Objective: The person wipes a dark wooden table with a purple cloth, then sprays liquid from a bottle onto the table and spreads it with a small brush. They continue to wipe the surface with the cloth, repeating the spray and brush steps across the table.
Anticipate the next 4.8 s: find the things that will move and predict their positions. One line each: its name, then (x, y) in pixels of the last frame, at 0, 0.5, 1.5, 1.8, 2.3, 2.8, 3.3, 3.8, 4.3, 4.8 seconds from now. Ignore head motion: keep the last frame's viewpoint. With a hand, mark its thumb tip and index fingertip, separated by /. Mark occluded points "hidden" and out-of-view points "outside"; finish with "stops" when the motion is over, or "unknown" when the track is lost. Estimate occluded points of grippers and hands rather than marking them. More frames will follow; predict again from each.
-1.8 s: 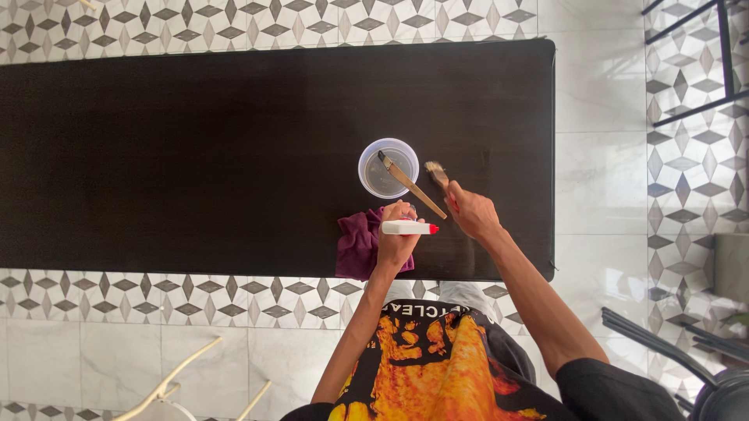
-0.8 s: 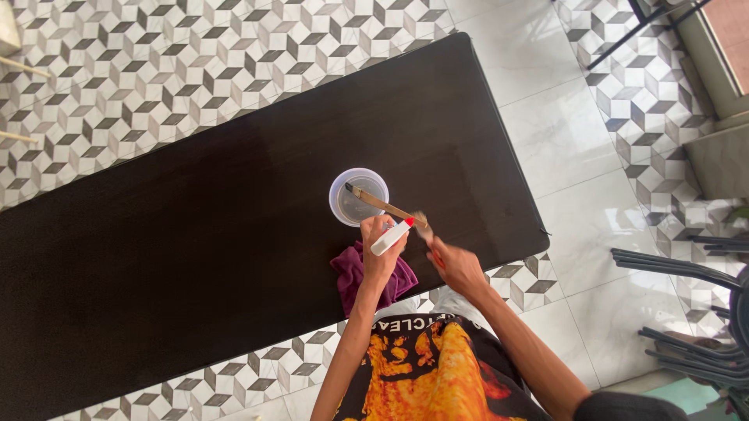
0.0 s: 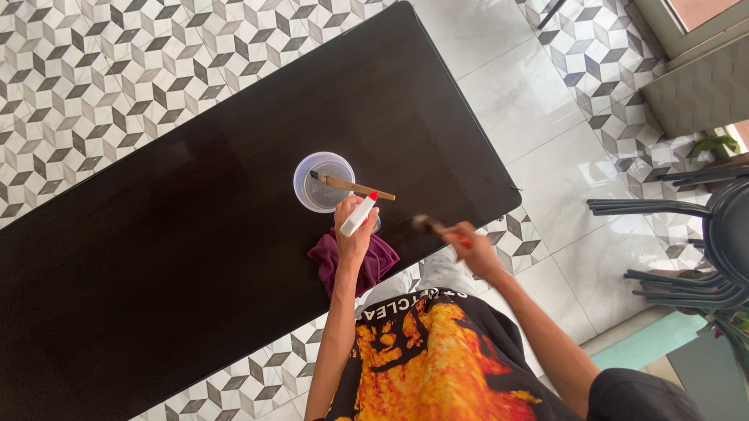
spray bottle with white and red trigger head: (363, 218) (363, 219) (380, 234) (387, 251) (394, 256) (394, 257) (393, 257) (392, 254) (392, 246) (390, 245)
small red-handled paintbrush: (441, 232) (432, 245) (456, 227) (514, 207) (506, 217) (520, 230) (522, 223) (518, 209) (493, 154) (492, 166)
left hand: (377, 211)/(363, 201) (377, 212)/(362, 204) (387, 229)/(378, 222) (394, 244)/(385, 237) (402, 249)/(392, 242) (402, 249)/(391, 243) (401, 249)/(391, 243) (399, 248)/(389, 240) (402, 242)/(390, 234) (399, 240)/(387, 232)
right hand: (449, 236)/(450, 232) (438, 253)/(442, 247) (456, 235)/(454, 231) (509, 217)/(511, 210) (507, 237)/(503, 228) (512, 248)/(516, 237) (519, 234)/(517, 227) (516, 219)/(513, 218) (493, 165)/(490, 166) (494, 174)/(493, 177)

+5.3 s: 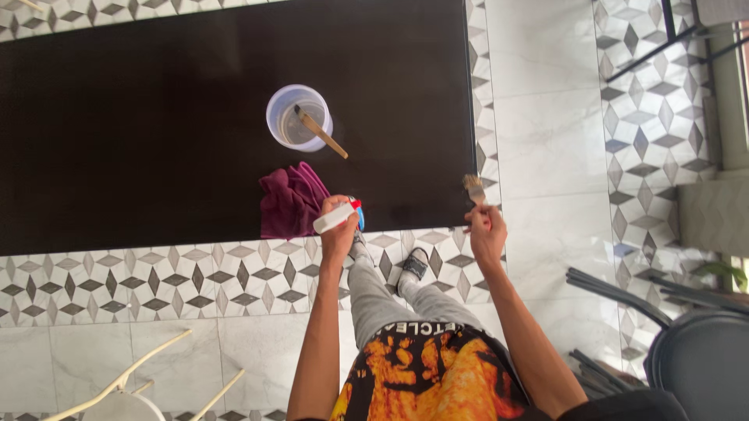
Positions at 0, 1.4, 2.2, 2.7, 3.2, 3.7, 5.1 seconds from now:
spray bottle with white and red trigger head: (345, 215) (365, 212) (365, 200) (360, 200) (351, 199) (349, 201) (345, 197)
small red-handled paintbrush: (480, 200) (444, 236) (435, 225) (469, 162) (431, 127) (383, 109) (428, 106)
left hand: (356, 212)/(346, 199) (376, 218)/(369, 199) (377, 209)/(368, 184) (373, 208)/(358, 184) (370, 200)/(348, 183) (368, 203)/(346, 187) (366, 200)/(342, 184)
right hand: (476, 210)/(473, 211) (442, 245)/(437, 243) (438, 235)/(432, 235) (467, 174)/(462, 175) (436, 133)/(431, 137) (394, 111)/(388, 116) (452, 98)/(442, 102)

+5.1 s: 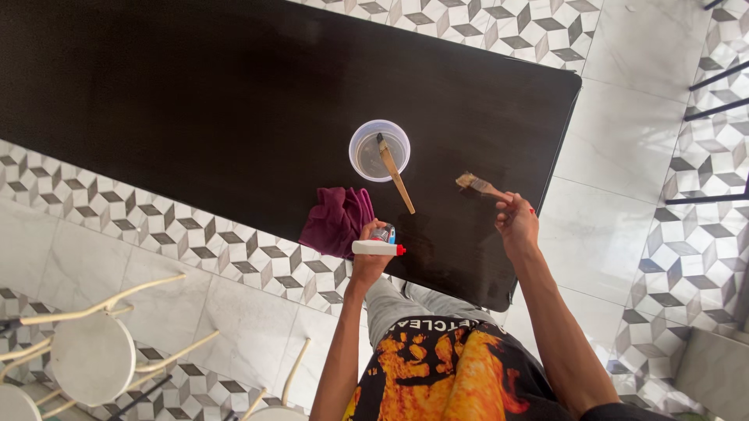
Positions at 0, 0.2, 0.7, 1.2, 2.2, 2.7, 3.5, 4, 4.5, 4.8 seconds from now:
spray bottle with white and red trigger head: (380, 240) (384, 243) (384, 244) (383, 243) (385, 245) (395, 245) (396, 239) (386, 234) stops
small red-handled paintbrush: (490, 191) (472, 194) (516, 217) (519, 221) (552, 228) (426, 231) (417, 265) (436, 196) (407, 281) (443, 209)
left hand: (397, 250)/(383, 227) (400, 251)/(387, 227) (398, 252)/(387, 228) (399, 253)/(387, 228) (402, 254)/(389, 230) (409, 252)/(396, 232) (412, 252)/(398, 224) (402, 245)/(389, 220) stops
right hand: (517, 195)/(505, 192) (494, 196)/(485, 194) (535, 221)/(528, 216) (538, 228)/(530, 225) (569, 237)/(559, 238) (441, 229)/(437, 230) (420, 289)/(422, 266) (430, 219)/(437, 201) (405, 307)/(412, 278) (434, 226)/(442, 217)

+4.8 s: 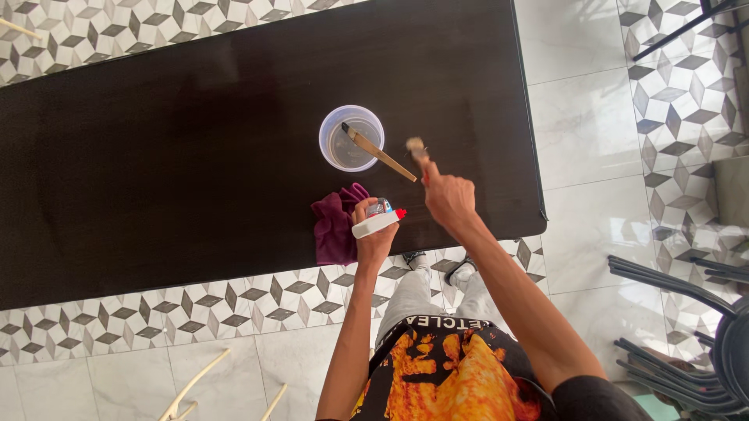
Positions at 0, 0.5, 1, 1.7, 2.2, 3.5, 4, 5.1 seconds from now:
spray bottle with white and red trigger head: (378, 214) (377, 216) (376, 216) (376, 212) (374, 215) (385, 217) (416, 220) (424, 232)
small red-handled paintbrush: (424, 163) (438, 251) (420, 202) (426, 226) (537, 235) (449, 241) (515, 174) (525, 147)
left hand: (397, 218)/(376, 201) (397, 218)/(374, 200) (392, 220)/(373, 200) (392, 218)/(373, 197) (390, 220)/(372, 198) (400, 219)/(383, 197) (431, 220)/(406, 207) (434, 223)/(418, 215)
right hand: (424, 183)/(427, 171) (448, 270)/(442, 246) (428, 222)/(427, 206) (431, 250)/(431, 228) (539, 248)/(538, 247) (468, 244)/(464, 243) (531, 189)/(521, 183) (547, 162)/(536, 151)

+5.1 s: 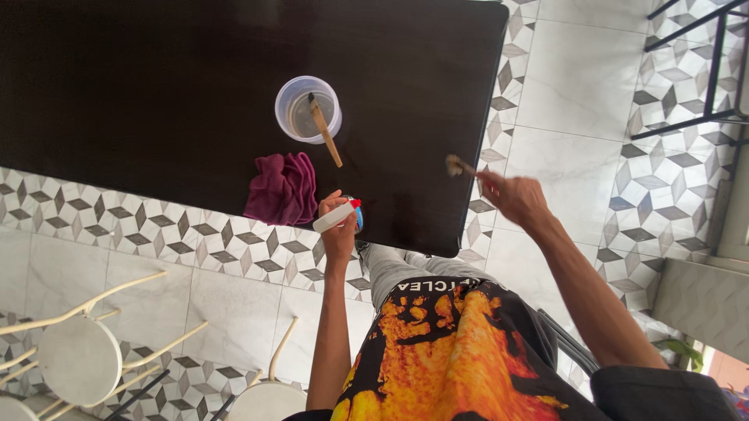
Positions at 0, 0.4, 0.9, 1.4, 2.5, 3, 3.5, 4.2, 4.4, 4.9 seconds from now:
spray bottle with white and red trigger head: (344, 215) (342, 211) (347, 216) (353, 225) (341, 240) (328, 225) (326, 215) (322, 215) (314, 216) (314, 213)
small red-handled paintbrush: (470, 172) (453, 239) (466, 155) (416, 210) (396, 185) (424, 145) (418, 163) (388, 173) (386, 162) (372, 184)
left hand: (356, 211)/(344, 198) (353, 208)/(341, 197) (364, 212)/(351, 201) (362, 210)/(353, 210) (355, 234)/(347, 212) (342, 215)/(337, 198) (343, 203)/(342, 186) (339, 205)/(341, 188) (332, 204)/(331, 186) (327, 202)/(327, 185)
right hand: (485, 192)/(480, 179) (466, 250)/(462, 236) (469, 174)/(472, 155) (431, 219)/(427, 206) (407, 200)/(402, 183) (430, 164)/(429, 148) (424, 185)/(425, 169) (391, 192)/(392, 175) (385, 188)/(388, 168) (375, 203)/(380, 183)

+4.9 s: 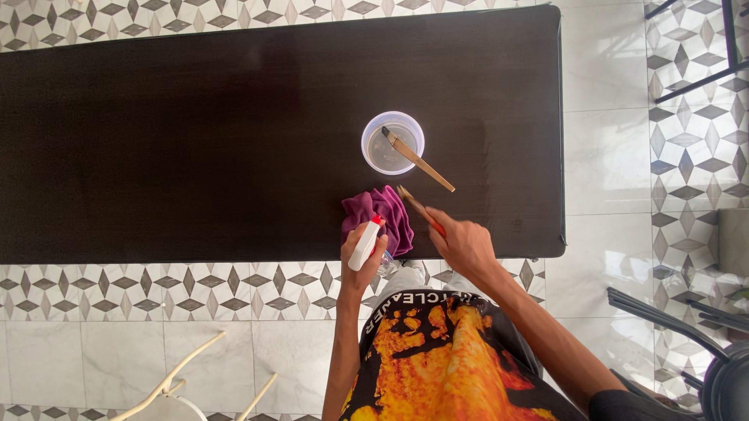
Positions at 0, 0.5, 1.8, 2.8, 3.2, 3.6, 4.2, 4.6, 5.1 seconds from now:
spray bottle with white and red trigger head: (373, 251) (375, 255) (362, 225) (301, 234) stops
small red-handled paintbrush: (421, 210) (392, 156) stops
purple cloth: (378, 219) (378, 219) (541, 244) (506, 180) (516, 162) (444, 156) (470, 215) (440, 147) (410, 228)
left hand: (385, 238)/(380, 222) (385, 239)/(380, 224) (384, 222)/(365, 204) (393, 235)/(395, 241) (362, 268)/(376, 262) (342, 265)/(361, 254) (334, 274)/(358, 263) (337, 266)/(353, 268) (329, 273)/(357, 260)
right hand: (432, 229)/(430, 209) (409, 193)/(416, 167) (529, 251)/(526, 227) (441, 216)/(457, 184) (493, 193)/(509, 170) (422, 184)/(429, 159) (462, 236)/(475, 207) (433, 157)/(443, 131) (406, 266)/(405, 236)

